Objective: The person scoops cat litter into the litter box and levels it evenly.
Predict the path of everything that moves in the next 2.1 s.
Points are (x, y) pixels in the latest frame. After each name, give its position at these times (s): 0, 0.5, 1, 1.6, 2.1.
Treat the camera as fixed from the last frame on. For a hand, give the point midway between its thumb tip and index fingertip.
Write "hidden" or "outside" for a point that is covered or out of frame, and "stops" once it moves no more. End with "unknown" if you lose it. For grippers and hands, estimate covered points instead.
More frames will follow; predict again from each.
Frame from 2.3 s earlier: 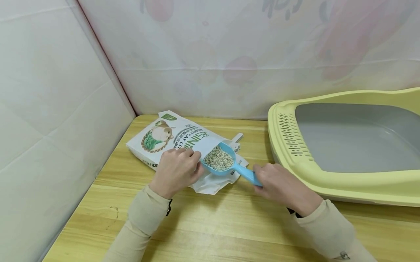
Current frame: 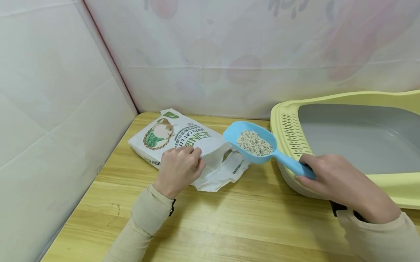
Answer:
blue plastic scoop: (264, 148) (270, 141) (279, 133) (287, 126) (300, 117)
right hand: (309, 175) (315, 167) (320, 161) (328, 155) (340, 145)

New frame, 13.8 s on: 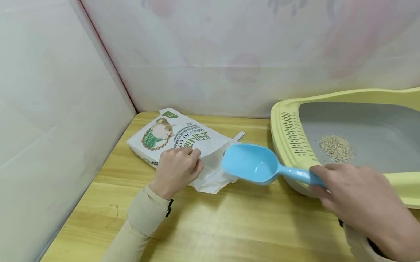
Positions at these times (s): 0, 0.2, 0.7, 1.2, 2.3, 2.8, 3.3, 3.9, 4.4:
blue plastic scoop: (264, 167) (252, 169) (253, 168) (239, 169) (230, 164) (229, 160) (224, 161) (221, 161) (217, 160)
right hand: (323, 189) (306, 195) (303, 196) (286, 190) (273, 179) (270, 176) (260, 175) (254, 173) (249, 172)

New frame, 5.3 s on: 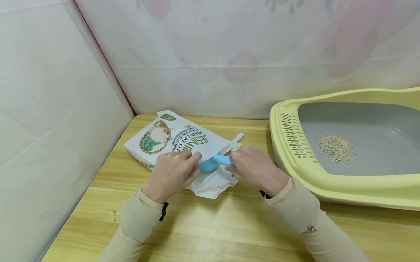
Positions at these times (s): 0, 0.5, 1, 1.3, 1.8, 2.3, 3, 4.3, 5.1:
blue plastic scoop: (213, 162) (214, 160) (215, 160) (216, 160) (217, 163) (216, 165) (214, 162) (219, 163) (229, 164)
right hand: (240, 171) (237, 170) (235, 171) (233, 171) (234, 176) (236, 179) (235, 176) (251, 180) (265, 185)

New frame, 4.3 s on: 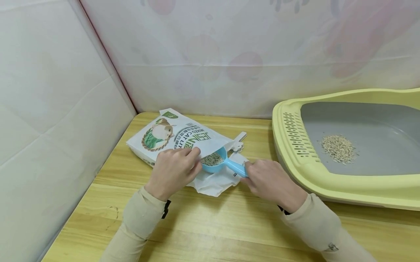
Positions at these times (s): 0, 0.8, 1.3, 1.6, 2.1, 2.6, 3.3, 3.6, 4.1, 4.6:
blue plastic scoop: (221, 162) (231, 163) (240, 164) (244, 166) (255, 164) (267, 152) (286, 131) (292, 124) (304, 114) (320, 110)
white cat litter bag: (181, 141) (185, 142) (189, 144) (188, 143) stops
right hand: (253, 179) (267, 184) (285, 190) (292, 192) (308, 190) (322, 181) (339, 163) (347, 157) (361, 146) (375, 143)

